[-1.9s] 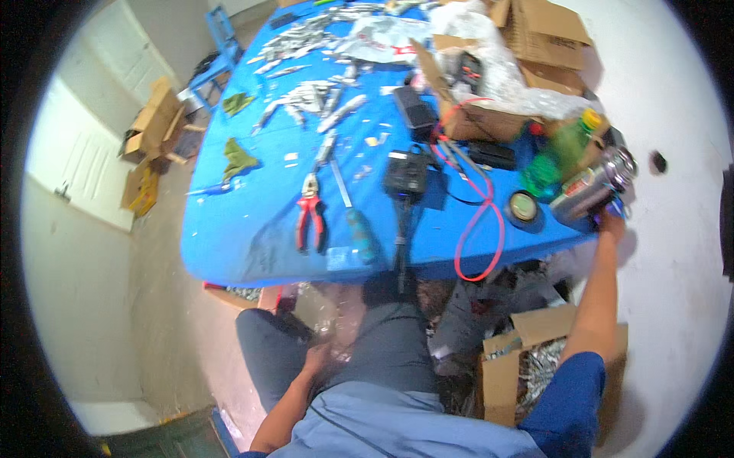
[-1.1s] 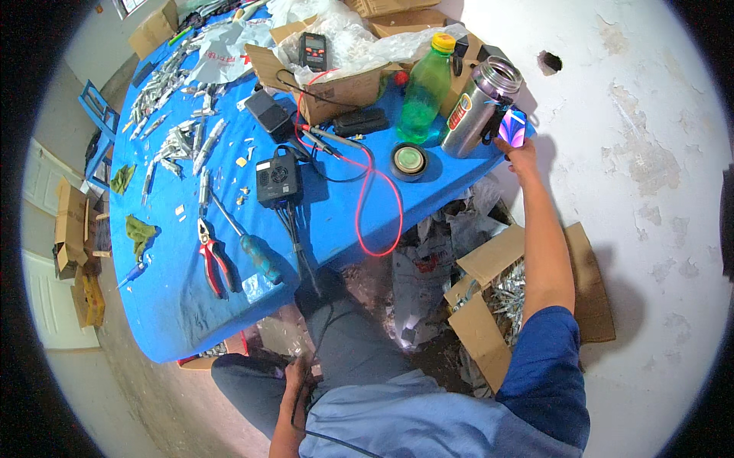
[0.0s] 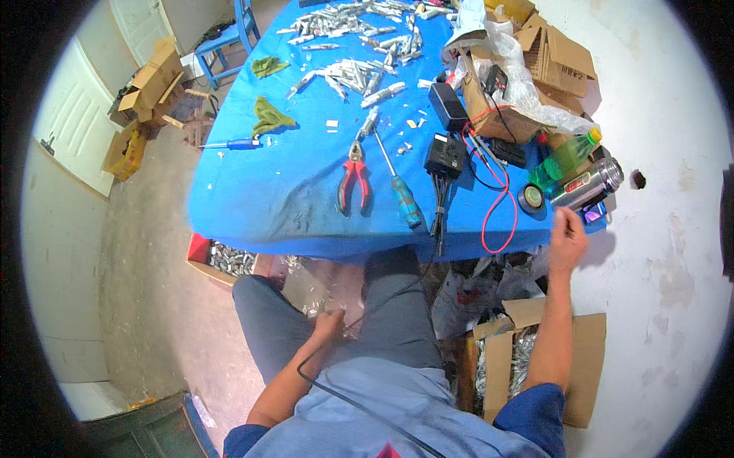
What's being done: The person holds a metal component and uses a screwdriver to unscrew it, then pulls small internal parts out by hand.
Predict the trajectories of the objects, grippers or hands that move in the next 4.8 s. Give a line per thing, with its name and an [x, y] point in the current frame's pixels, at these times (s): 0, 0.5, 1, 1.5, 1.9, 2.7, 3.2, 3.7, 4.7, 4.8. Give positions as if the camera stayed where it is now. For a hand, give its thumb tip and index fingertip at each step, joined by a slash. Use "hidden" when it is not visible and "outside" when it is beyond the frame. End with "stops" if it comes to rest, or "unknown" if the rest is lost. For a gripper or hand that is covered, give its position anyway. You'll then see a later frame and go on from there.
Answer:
long silver metal component: [383, 94] [383, 94] [383, 94] [383, 94] [383, 94] [383, 94] [382, 94] [372, 82] [308, 171] [308, 171]
short silver metal component: [368, 123] [368, 123] [368, 123] [368, 123] [368, 123] [372, 124] [371, 82] stops
left hand: [341, 312]/[341, 317] [324, 308]/[326, 315] [254, 243]/[259, 260] [297, 185]/[287, 199] [301, 191]/[290, 204] [302, 192]/[290, 204] [302, 193]/[292, 205] [293, 183]/[287, 198] [312, 186]/[293, 197] [312, 186]/[293, 197]
right hand: [560, 213]/[560, 209] [383, 164]/[390, 154] [367, 158]/[374, 155] [383, 142]/[384, 142] [379, 120]/[368, 110] [373, 128]/[372, 126] [378, 106]/[367, 101] [379, 74]/[384, 66] [321, 157]/[312, 146] [320, 156]/[312, 146]

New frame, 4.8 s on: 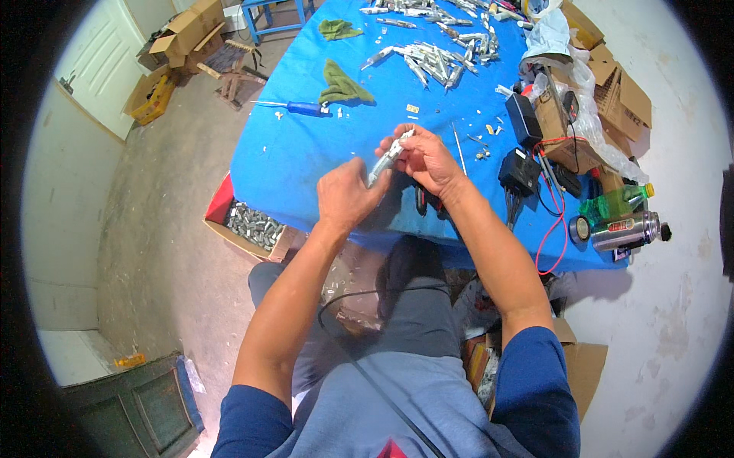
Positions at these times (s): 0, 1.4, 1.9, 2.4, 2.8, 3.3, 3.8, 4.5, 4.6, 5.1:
teal-handled screwdriver: [461, 159] [480, 173] [494, 191] [464, 214] [461, 227] [456, 225] [464, 213] [462, 200] [462, 203] [462, 208]
right hand: [403, 144]/[395, 131] [446, 193]/[458, 181] [481, 214]/[496, 193] [477, 231]/[471, 212] [477, 249]/[474, 229] [473, 249]/[475, 225] [481, 237]/[477, 211] [481, 216]/[473, 196] [482, 215]/[472, 201] [478, 230]/[471, 207]

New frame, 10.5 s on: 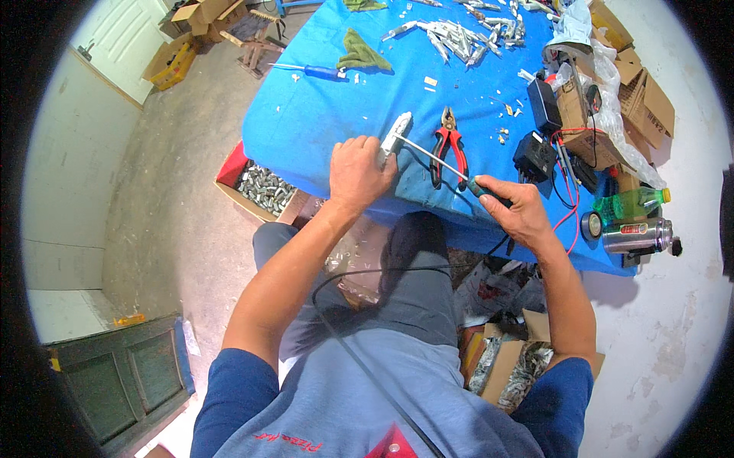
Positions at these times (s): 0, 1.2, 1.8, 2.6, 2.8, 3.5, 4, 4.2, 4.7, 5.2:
teal-handled screwdriver: [470, 182] [469, 188] [469, 184] [485, 201] [472, 204] [427, 195] [412, 222] [412, 235] [435, 216] [486, 139]
long silver metal component: [392, 139] [392, 139] [392, 138] [398, 158] [390, 157] [385, 230] [379, 250] [380, 260] [389, 264] [368, 261]
left hand: [392, 158]/[375, 157] [391, 157]/[374, 155] [393, 157]/[376, 157] [394, 175]/[377, 172] [389, 175]/[370, 174] [386, 253]/[367, 249] [385, 289]/[386, 285] [386, 294]/[388, 293] [397, 295]/[393, 301] [379, 294]/[378, 298]
right hand: [483, 200]/[479, 180] [486, 190]/[473, 186] [483, 194]/[475, 184] [502, 215]/[497, 202] [490, 231]/[496, 206] [394, 216]/[400, 204] [387, 250]/[388, 226] [389, 261]/[388, 235] [418, 230]/[419, 223] [480, 154]/[497, 139]

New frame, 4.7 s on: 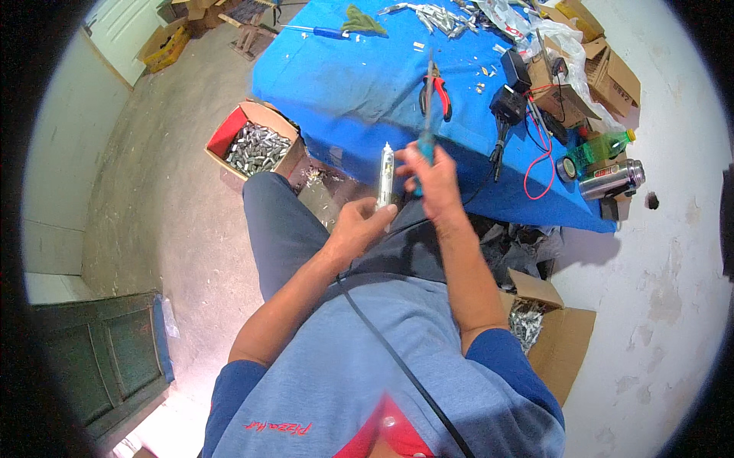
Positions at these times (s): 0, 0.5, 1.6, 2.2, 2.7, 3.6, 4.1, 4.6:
teal-handled screwdriver: [427, 134] [466, 91] stops
long silver metal component: [385, 181] [365, 180] [374, 193] [373, 202] [372, 222] [364, 222] [348, 218] [356, 221]
thin white plastic part: hidden hidden hidden hidden hidden [415, 223] [395, 212] [403, 185]
left hand: [394, 209]/[388, 223] [376, 210]/[373, 221] [382, 226]/[363, 234] [383, 233]/[378, 234] [385, 240]/[381, 242] [354, 222]/[365, 240] [339, 206]/[338, 242] [344, 211]/[340, 247]
right hand: [412, 149]/[411, 148] [462, 103]/[476, 92] [382, 199]/[374, 196] [381, 206]/[385, 202] [379, 222]/[384, 222] [402, 211]/[409, 214] [401, 197]/[391, 196] [406, 188]/[406, 178]

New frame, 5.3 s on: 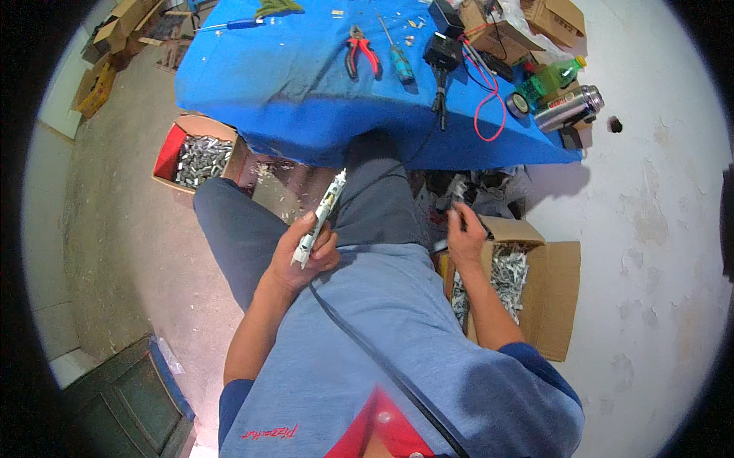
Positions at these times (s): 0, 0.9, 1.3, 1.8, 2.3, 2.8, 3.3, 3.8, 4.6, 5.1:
long silver metal component: [320, 218] [349, 224] [349, 217] [342, 199] [336, 141] [337, 105] [329, 88] [310, 56] [300, 71] [307, 74]
left hand: [309, 208]/[312, 247] [335, 214]/[341, 253] [335, 215]/[349, 247] [325, 195]/[341, 228] [317, 141]/[332, 169] [321, 109]/[339, 135] [318, 93]/[339, 115] [271, 81]/[275, 100] [268, 63]/[261, 69] [285, 70]/[273, 76]
right hand: [454, 215]/[458, 205] [371, 186]/[363, 186] [367, 182]/[366, 183] [353, 163]/[357, 166] [355, 105]/[346, 105] [350, 70]/[339, 76] [327, 62]/[328, 63] [290, 51]/[283, 38] [413, 74]/[423, 59] [403, 72]/[405, 71]

